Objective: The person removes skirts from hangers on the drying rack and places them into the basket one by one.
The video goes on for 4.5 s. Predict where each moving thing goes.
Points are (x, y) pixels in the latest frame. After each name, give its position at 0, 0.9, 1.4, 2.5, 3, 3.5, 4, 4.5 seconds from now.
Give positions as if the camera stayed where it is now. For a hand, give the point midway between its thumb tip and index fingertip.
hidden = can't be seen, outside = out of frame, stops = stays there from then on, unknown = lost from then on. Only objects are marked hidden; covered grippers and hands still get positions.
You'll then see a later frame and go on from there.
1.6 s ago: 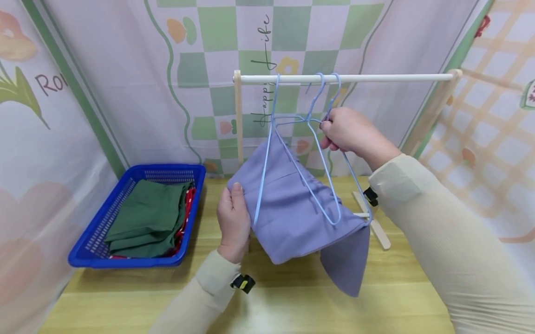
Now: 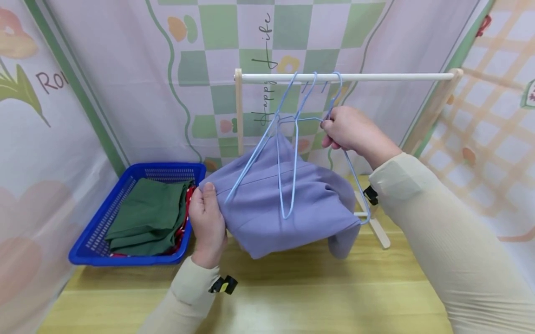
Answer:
purple skirt: (283, 204) (277, 204) (276, 204) (274, 205) (272, 204) (270, 206) (267, 214) (207, 231)
left hand: (224, 183) (214, 188) (210, 189) (202, 189) (199, 191) (196, 192) (188, 191) (173, 179)

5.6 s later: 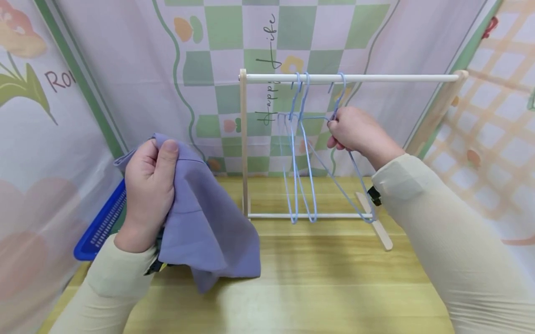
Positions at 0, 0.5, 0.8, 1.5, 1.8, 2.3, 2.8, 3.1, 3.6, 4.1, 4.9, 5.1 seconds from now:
purple skirt: (202, 218) (201, 213) (200, 211) (203, 213) (202, 213) (201, 211) (201, 211) (203, 211) (202, 209) (200, 202) (192, 182) (192, 182)
left hand: (183, 152) (193, 142) (200, 136) (205, 123) (210, 130) (215, 144) (213, 144) (208, 146) (203, 140) (189, 126) (178, 115) (177, 114)

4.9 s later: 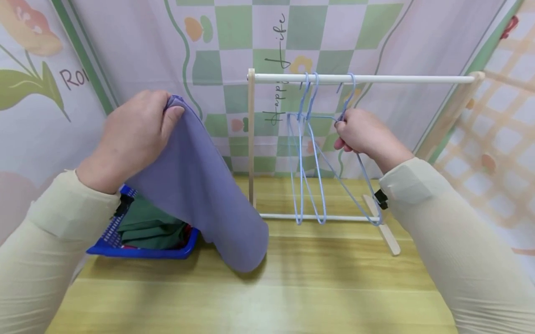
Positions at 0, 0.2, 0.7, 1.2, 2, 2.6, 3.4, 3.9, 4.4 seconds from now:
purple skirt: (199, 181) (199, 181) (194, 181) (187, 186) (196, 159) (195, 153) (194, 167) (195, 158) (204, 147)
left hand: (186, 114) (186, 113) (195, 90) (196, 110) (190, 92) (189, 91) (187, 75) (184, 62) (195, 57)

